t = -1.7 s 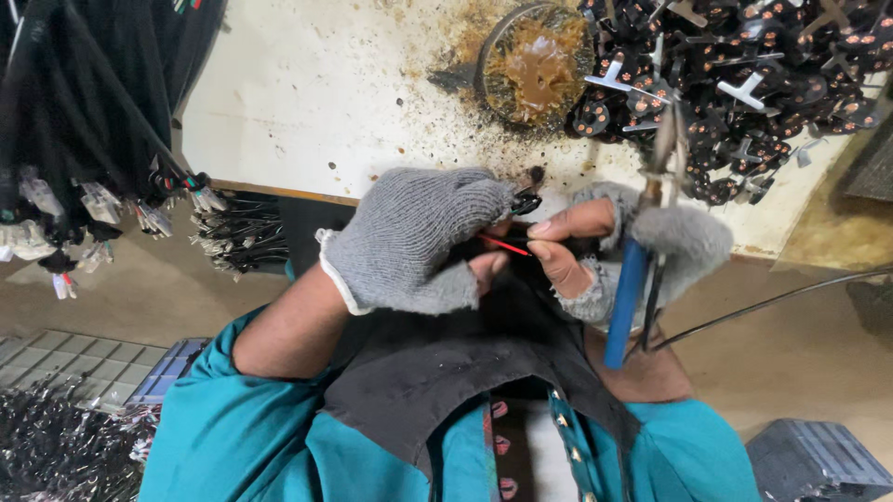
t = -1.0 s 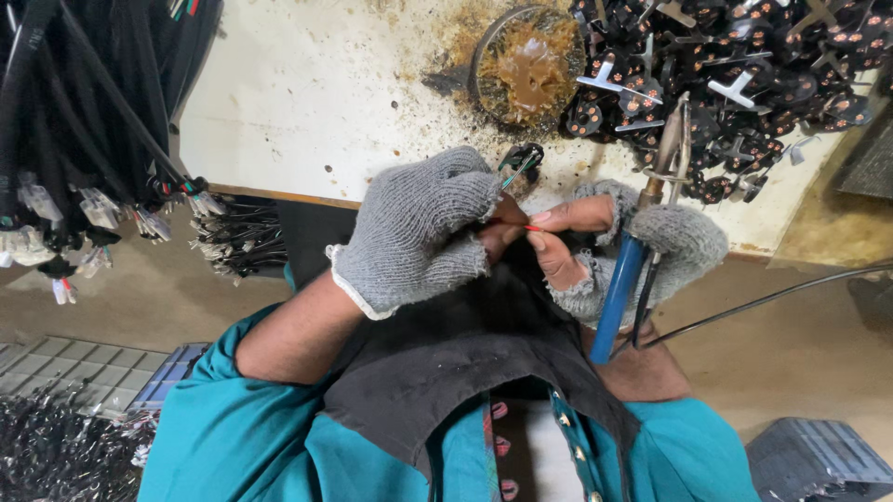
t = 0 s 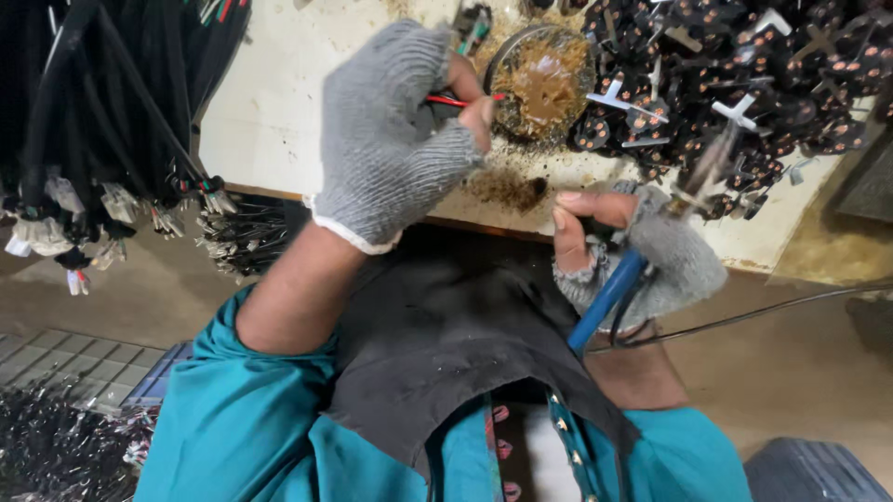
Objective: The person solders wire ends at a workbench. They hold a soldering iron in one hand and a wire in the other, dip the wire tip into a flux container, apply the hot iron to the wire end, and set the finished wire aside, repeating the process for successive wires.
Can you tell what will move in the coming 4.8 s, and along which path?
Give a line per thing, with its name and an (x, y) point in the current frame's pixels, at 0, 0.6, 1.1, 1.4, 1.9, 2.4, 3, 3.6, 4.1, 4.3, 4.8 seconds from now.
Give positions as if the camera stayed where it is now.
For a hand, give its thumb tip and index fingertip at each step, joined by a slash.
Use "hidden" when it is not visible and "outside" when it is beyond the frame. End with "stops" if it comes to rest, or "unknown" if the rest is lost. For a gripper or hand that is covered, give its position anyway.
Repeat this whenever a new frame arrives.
blue-handled soldering iron: (653, 237) (652, 240) (651, 237) (644, 247) (594, 248) (591, 220) (587, 224) (568, 287) (559, 284) (559, 285) (569, 291)
black cable with red and green wires: (446, 100) (454, 102) (455, 104) (447, 222) (486, 270) (500, 203) (501, 202) (510, 200) stops
round black switch plate with copper contacts: (474, 21) (479, 23) (483, 31) (488, 140) (524, 228) (514, 189) (515, 187) stops
left hand: (479, 109)/(454, 113) (483, 112)/(458, 110) (487, 116)/(460, 111) (473, 234)/(452, 219) (493, 311)/(481, 282) (494, 224)/(487, 192) (504, 212)/(500, 182) (504, 209)/(501, 185) (504, 208)/(508, 179) stops
right hand: (567, 213)/(610, 218) (561, 209)/(571, 208) (562, 204)/(571, 210) (549, 221)/(569, 208) (540, 241)/(537, 221) (527, 213)/(539, 196) (533, 222)/(537, 195) (535, 278)/(546, 257) (528, 264)/(541, 275) (531, 277)/(539, 266) (536, 288)/(548, 264)

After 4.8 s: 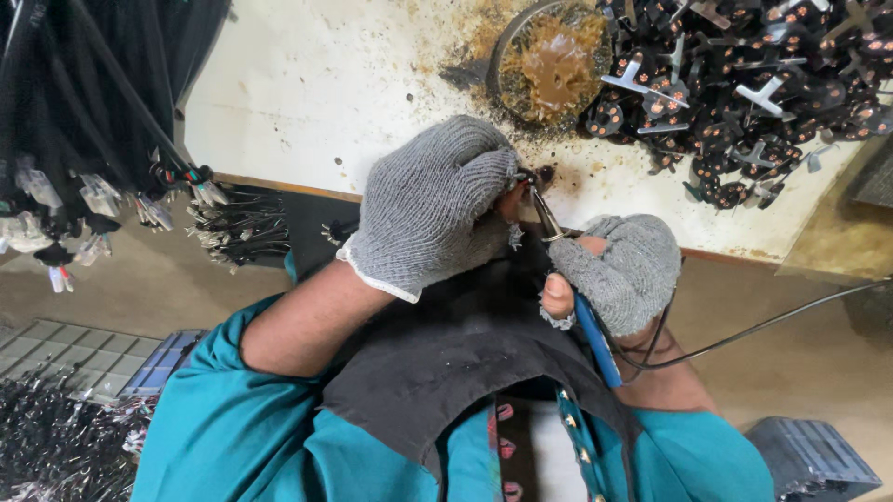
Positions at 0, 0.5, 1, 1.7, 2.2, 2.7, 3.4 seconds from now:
blue-handled soldering iron: (573, 282) (565, 280) (562, 279) (749, 211) (632, 231) (595, 225) (557, 238)
round black switch plate with copper contacts: hidden hidden hidden (662, 160) (564, 202) (564, 185) (565, 159)
right hand: (539, 279)/(551, 254) (540, 270)/(540, 261) (542, 268)/(556, 261) (677, 161)/(713, 169) (572, 210)/(575, 210) (557, 207)/(555, 191) (541, 209)/(560, 206)

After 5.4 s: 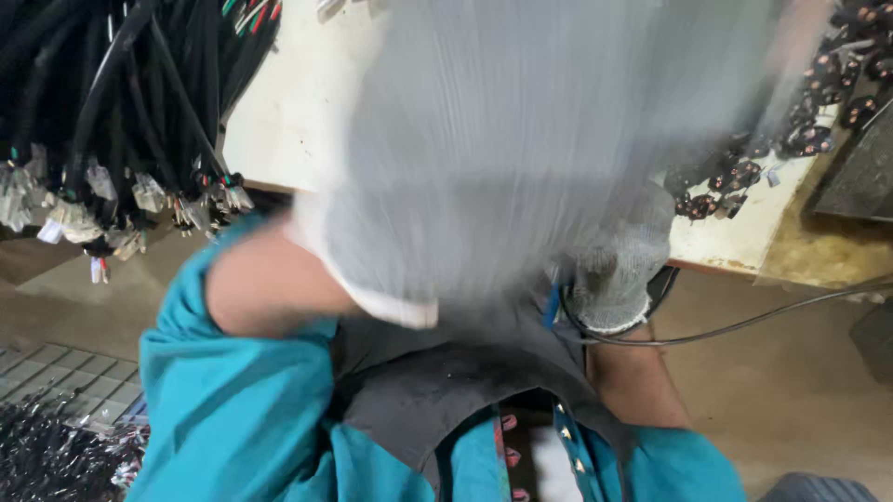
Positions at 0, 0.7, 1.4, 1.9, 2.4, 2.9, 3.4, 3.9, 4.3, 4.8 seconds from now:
blue-handled soldering iron: (555, 296) (604, 225) (642, 288) (615, 279) (644, 270) (634, 255) (635, 259) (618, 230) (597, 226) (602, 274)
black cable with red and green wires: hidden (193, 78) (488, 285) (516, 260) (519, 249) (514, 254) (510, 268) (464, 110) (464, 118) (514, 220)
left hand: (609, 225)/(720, 150) (203, 130)/(160, 98) (419, 327)/(441, 287) (490, 275)/(496, 254) (485, 260)/(499, 248) (508, 266)/(505, 249) (505, 272)/(503, 253) (489, 120)/(467, 113) (489, 111)/(473, 110) (509, 231)/(506, 213)
right hand: (554, 195)/(557, 185) (546, 201)/(557, 180) (549, 289)/(552, 276) (539, 262)/(531, 248) (544, 270)/(541, 257) (533, 264)/(539, 252) (542, 259)/(552, 251) (550, 200)/(561, 195) (537, 212)/(562, 216) (552, 288)/(587, 241)

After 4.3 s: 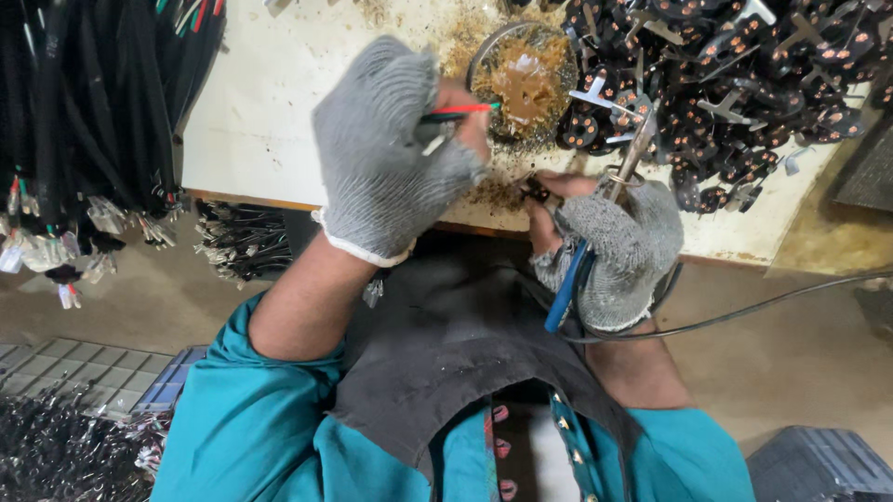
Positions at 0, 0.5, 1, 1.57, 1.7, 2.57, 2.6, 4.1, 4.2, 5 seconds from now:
blue-handled soldering iron: (597, 223) (603, 272) (583, 292) (567, 288) (565, 289) (582, 299) (580, 298) (650, 235) (622, 234) (649, 234)
black cable with red and green wires: (446, 114) (508, 217) (511, 213) (515, 214) stops
left hand: (475, 104)/(456, 105) (504, 229)/(499, 211) (507, 226)/(495, 206) (503, 230)/(503, 199) (506, 235)/(509, 191) (507, 232)/(502, 202) (507, 231)/(502, 204) (513, 223)/(509, 191) stops
right hand: (533, 208)/(559, 214) (550, 291)/(587, 234) (552, 277)/(558, 266) (544, 259)/(556, 292) (546, 257)/(555, 288) (550, 283)/(569, 275) (551, 280)/(571, 277) (557, 218)/(593, 203) (543, 206)/(563, 192) (549, 233)/(569, 215)

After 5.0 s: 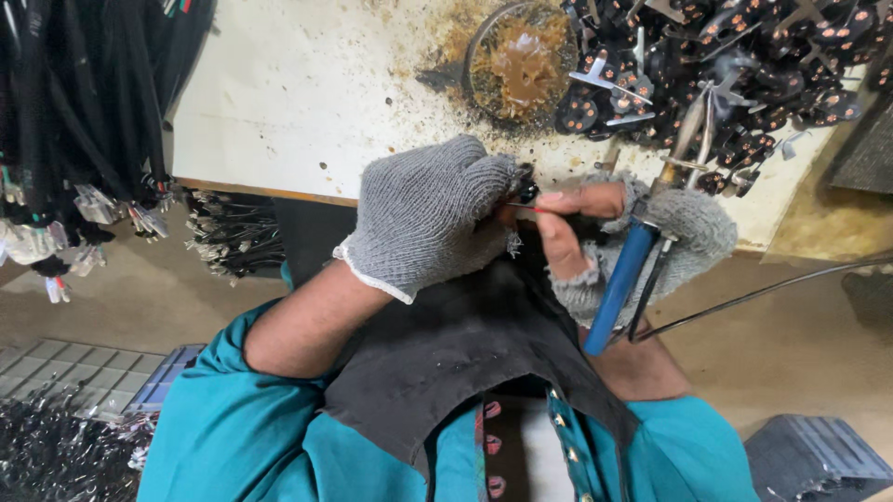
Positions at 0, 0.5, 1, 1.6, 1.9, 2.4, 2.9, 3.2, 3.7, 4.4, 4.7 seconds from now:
blue-handled soldering iron: (647, 220) (648, 230) (628, 225) (657, 228) (646, 226) (637, 224) (633, 249) (629, 232) (580, 206) (583, 235) (567, 276)
black cable with red and green wires: (518, 205) (502, 207) (503, 217) (414, 111) (436, 95) (432, 89) (463, 245) (490, 244) (493, 189) stops
round black switch plate with copper contacts: (526, 187) (526, 169) (528, 160) (427, 11) outside (448, 1) (521, 199) (544, 206) (504, 177) stops
left hand: (513, 214)/(510, 182) (506, 218)/(500, 202) (501, 234)/(494, 216) (452, 120)/(425, 133) (470, 102)/(440, 108) (464, 98)/(438, 105) (483, 278)/(461, 260) (501, 289)/(481, 268) (484, 216)/(476, 185) (492, 196)/(481, 181) (486, 210)/(481, 177)
right hand: (547, 221)/(567, 203) (556, 226)/(567, 197) (545, 219)/(557, 217) (568, 188)/(592, 190) (555, 193)/(571, 199) (557, 195)/(566, 195) (520, 230)/(552, 189) (531, 219)/(535, 203) (514, 199)/(527, 184) (514, 244)/(536, 193) (529, 267)/(544, 248)

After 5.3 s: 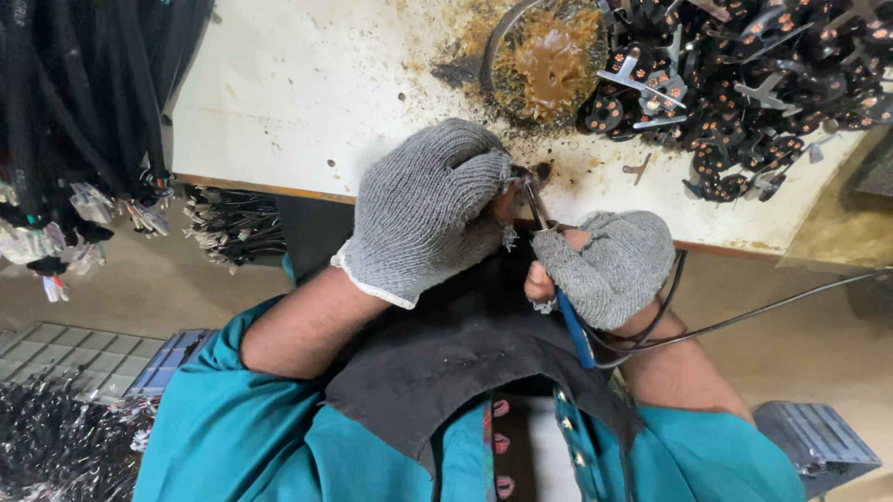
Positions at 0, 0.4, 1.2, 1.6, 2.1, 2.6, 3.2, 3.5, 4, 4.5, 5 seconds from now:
blue-handled soldering iron: (557, 271) (566, 273) (561, 273) (579, 276) (754, 179) (758, 202) (728, 249) (752, 253) (711, 246) (674, 224) (689, 217)
black cable with red and green wires: (508, 185) (511, 184) (511, 186) (511, 183) (513, 179) (512, 181) (513, 181) (512, 181) (510, 182) (467, 212) hidden
round black switch plate with copper contacts: hidden hidden hidden hidden hidden hidden (601, 176) (622, 170) (592, 176) (571, 172) (573, 170)
left hand: (502, 213)/(504, 175) (501, 206)/(505, 166) (506, 204)/(507, 170) (503, 212)/(506, 167) (503, 206)/(507, 166) (505, 204)/(508, 168) (502, 204)/(503, 166) (502, 204)/(504, 168) (501, 203)/(507, 166) (434, 237)/(448, 190) (421, 175)/(430, 83)
right hand: (536, 243)/(546, 278) (532, 266)/(544, 251) (536, 256)/(550, 264) (543, 263)/(556, 252) (673, 132)/(686, 137) (677, 131)/(717, 144) (618, 185)/(624, 189) (643, 172)/(657, 174) (615, 178)/(624, 173) (600, 181)/(605, 177) (597, 182)/(629, 181)

